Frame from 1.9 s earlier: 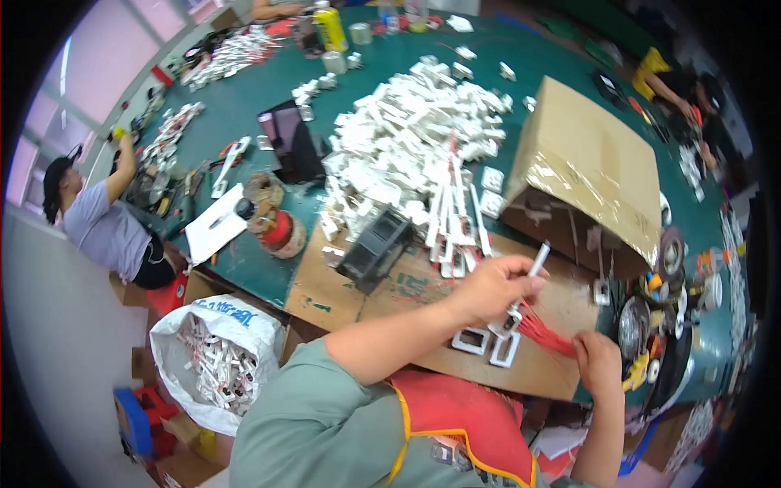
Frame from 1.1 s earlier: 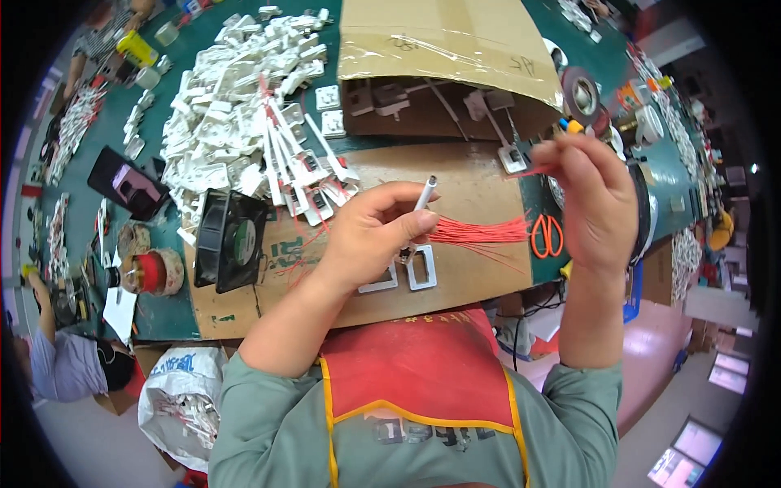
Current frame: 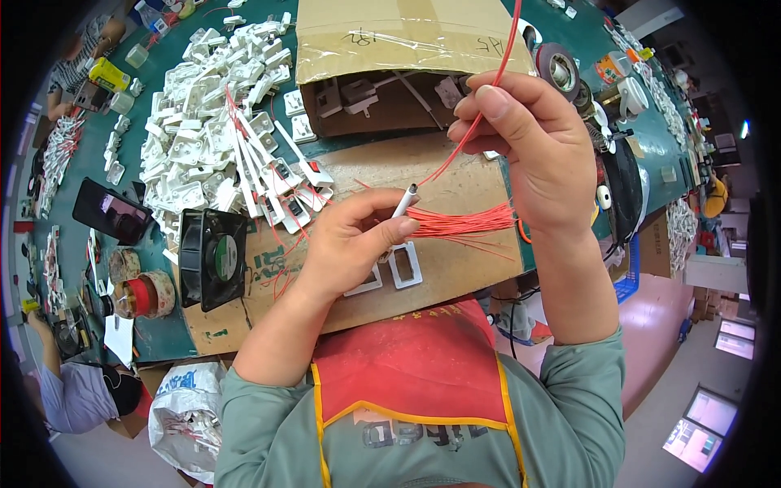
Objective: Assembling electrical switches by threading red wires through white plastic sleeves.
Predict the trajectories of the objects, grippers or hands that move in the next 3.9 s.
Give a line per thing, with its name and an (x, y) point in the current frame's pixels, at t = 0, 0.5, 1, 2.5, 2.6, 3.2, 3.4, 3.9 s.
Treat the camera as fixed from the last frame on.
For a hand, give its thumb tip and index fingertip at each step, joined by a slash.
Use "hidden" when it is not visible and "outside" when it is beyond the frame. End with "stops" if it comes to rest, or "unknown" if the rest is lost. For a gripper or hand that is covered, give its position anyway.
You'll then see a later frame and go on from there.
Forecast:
pair of thin red wires: (491, 95) (473, 88) (459, 96) (436, 119) (430, 128) (418, 155) (418, 152) (411, 161)
right hand: (494, 92)/(471, 79) (469, 87)/(457, 79) (454, 101)/(443, 90) (426, 139)/(422, 133) (418, 153)/(414, 147) (418, 138)/(410, 150) (424, 133)/(418, 141) (416, 146)/(410, 148)

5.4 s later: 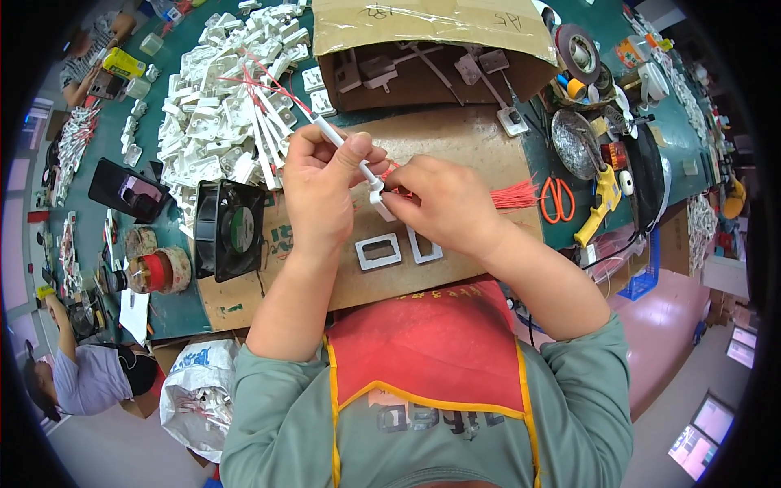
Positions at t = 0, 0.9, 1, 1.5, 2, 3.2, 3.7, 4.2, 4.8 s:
white switch housing with tube stem: (356, 165) (320, 143) (313, 142) (319, 140) (274, 127) (296, 133) stops
pair of thin red wires: (307, 112) (268, 90) (260, 87) (264, 77) (231, 67) hidden hidden hidden hidden
white switch housing with tube stem: hidden hidden hidden hidden hidden hidden (445, 78) (442, 116) (470, 118)
left hand: (360, 136)/(344, 136) (308, 110)/(307, 110) (296, 106)/(298, 106) (303, 98)/(305, 95) (262, 86)/(265, 87) (347, 125)/(344, 110) (366, 130)/(362, 113) (445, 197)/(423, 189) (434, 187)/(422, 192)
right hand: (394, 199)/(400, 183) (392, 195)/(396, 183) (399, 189)/(400, 176) (375, 195)/(376, 201) (372, 196)/(372, 198) (418, 44)/(415, 26) (435, 64)/(433, 63) (446, 112)/(436, 108) (462, 129)/(454, 133)

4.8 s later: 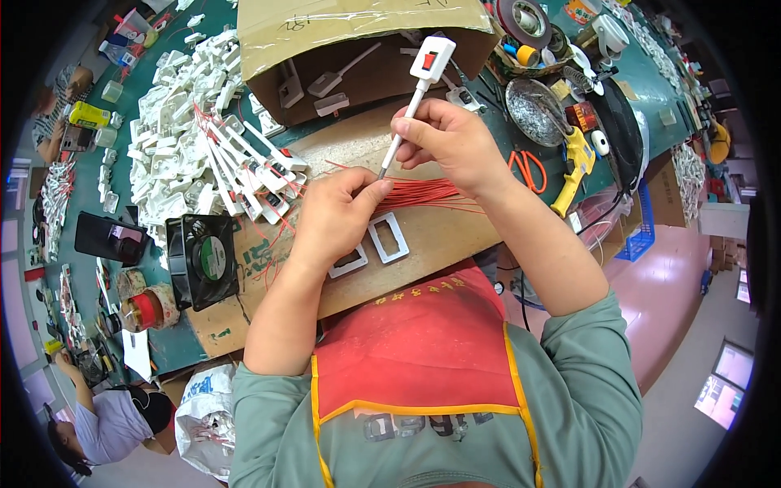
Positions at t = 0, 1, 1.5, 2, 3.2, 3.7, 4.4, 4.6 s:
white switch housing with tube stem: (412, 107) (301, 106) stops
white switch housing with tube stem: hidden hidden hidden hidden (353, 154) (388, 203) (395, 221) (389, 215)
short red wire: hidden hidden hidden hidden (278, 104) (371, 81) hidden hidden
left hand: (386, 184)/(378, 191) (387, 180)/(378, 161) (392, 181)/(384, 166) (362, 164)/(353, 151) (347, 150)/(349, 139) (387, 186)/(401, 183) (398, 208)/(409, 207) (390, 199)/(401, 196)
right hand: (399, 121)/(395, 126) (355, 26)/(349, 22) (358, 42)/(345, 26) (424, 57)/(412, 48) (376, 189)/(373, 155) (375, 102)/(367, 116) (396, 43)/(388, 49) (403, 43)/(388, 48)

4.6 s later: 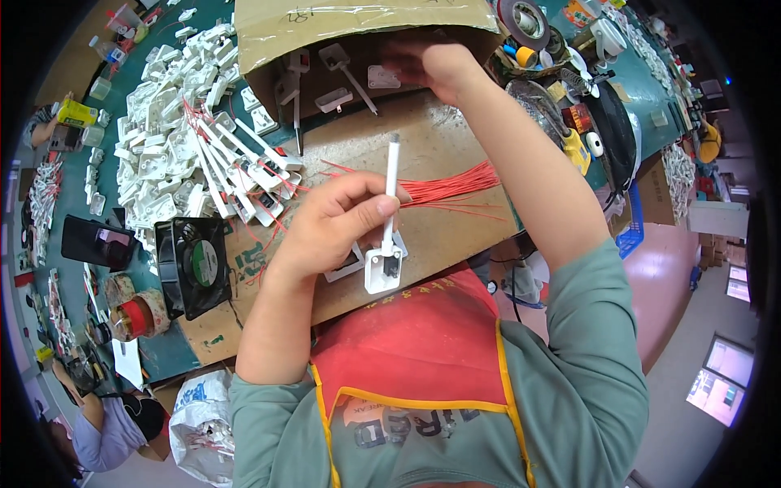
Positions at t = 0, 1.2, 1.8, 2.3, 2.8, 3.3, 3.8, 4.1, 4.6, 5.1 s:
white switch housing with tube stem: (389, 217) (363, 190) (387, 212) (379, 208) (395, 218) (397, 221) (397, 221) (395, 220) (395, 220) (386, 212)
pair of thin red wires: hidden (420, 163) (424, 157) (496, 85) (489, 50) (466, 53) (451, 49) (454, 48) (452, 48) (411, 95)
left hand: (391, 201)/(401, 198) (353, 169)/(366, 164) (388, 201)/(398, 200) (381, 201)/(391, 191) (399, 217)/(411, 209) (401, 222)/(413, 214) (399, 220)/(412, 215) (398, 218)/(411, 213) (400, 217)/(411, 211) (390, 205)/(403, 201)
right hand: (402, 41)/(386, 45) (444, 168)/(443, 162) (460, 161)/(464, 158) (496, 105)/(484, 100) (498, 35)/(469, 26) (473, 42)/(447, 38) (453, 40)/(432, 37) (457, 39)/(436, 34) (456, 41)/(434, 35) (411, 101)/(389, 105)

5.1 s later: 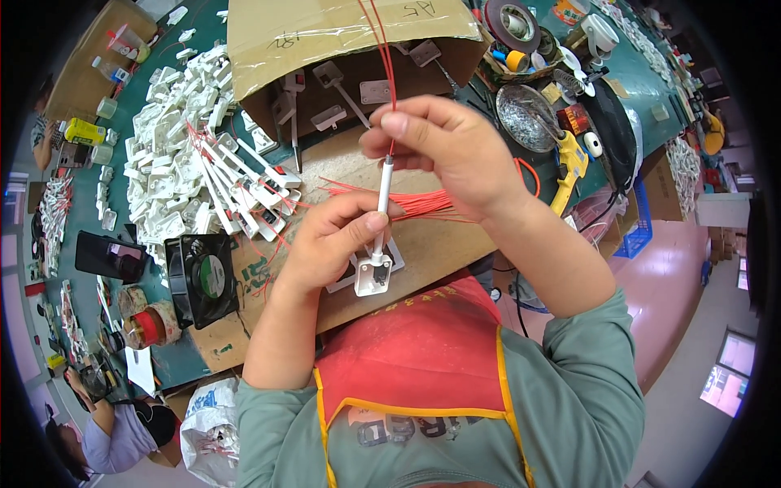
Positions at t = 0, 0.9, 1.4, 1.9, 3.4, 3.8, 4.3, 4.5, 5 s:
white switch housing with tube stem: (381, 224) (381, 221) (349, 194) (315, 175) (212, 176) stops
pair of thin red wires: (393, 112) (388, 118) (311, 111) (249, 121) (190, 135) stops
left hand: (382, 218)/(396, 213) (380, 213)/(394, 208) (340, 184)/(351, 171) (292, 164)/(305, 149) (323, 187)/(304, 161) (328, 177)/(318, 157) (336, 181)/(327, 160) (337, 181)/(328, 161) (329, 177)/(321, 159)
right hand: (392, 119)/(375, 123) (392, 114)/(367, 124) (380, 183)/(372, 166) (379, 236)/(375, 229) (386, 75)/(380, 61) (370, 86)/(365, 74) (332, 54)/(328, 47) (323, 35)/(319, 30) (318, 24)/(313, 24)

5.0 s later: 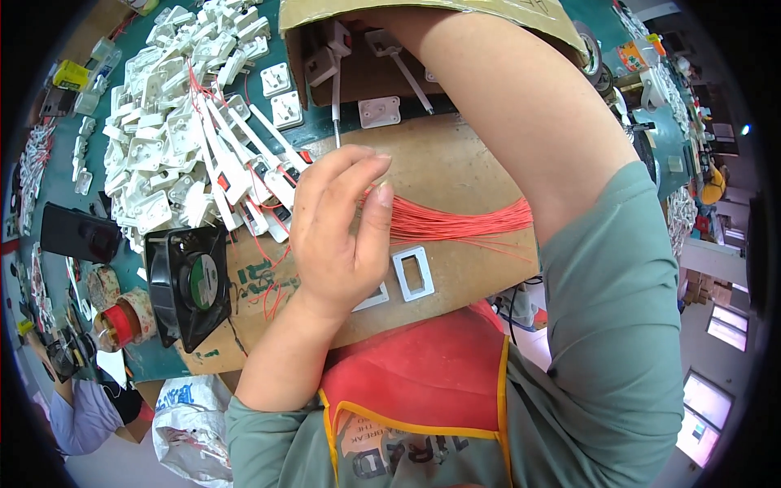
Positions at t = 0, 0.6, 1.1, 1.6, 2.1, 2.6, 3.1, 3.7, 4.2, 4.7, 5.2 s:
white switch housing with tube stem: hidden (378, 46) (452, 201) (353, 168) (343, 175) (340, 187) (366, 202) (410, 235) (408, 235) (414, 235) (403, 231)
pair of thin red wires: hidden hidden hidden hidden hidden (451, 211) (523, 114) (605, 81) (616, 81) (617, 93) (611, 84)
left hand: (384, 187)/(380, 163) (381, 185)/(369, 150) (427, 238)/(459, 225) (302, 158)/(313, 149) (292, 161)/(306, 139) (297, 168)/(312, 142) (336, 180)/(358, 150) (421, 227)/(433, 198) (424, 230)/(429, 195) (428, 232)/(436, 202) (423, 225)/(430, 192)
right hand: outside (394, 22)/(381, 28) (473, 196)/(443, 143) (470, 235)/(470, 221) (479, 224)/(482, 217) (475, 221)/(478, 214) (539, 153)/(527, 151) (634, 64)/(605, 48) (627, 78)/(601, 61) (631, 86)/(597, 69) (623, 79)/(582, 61)

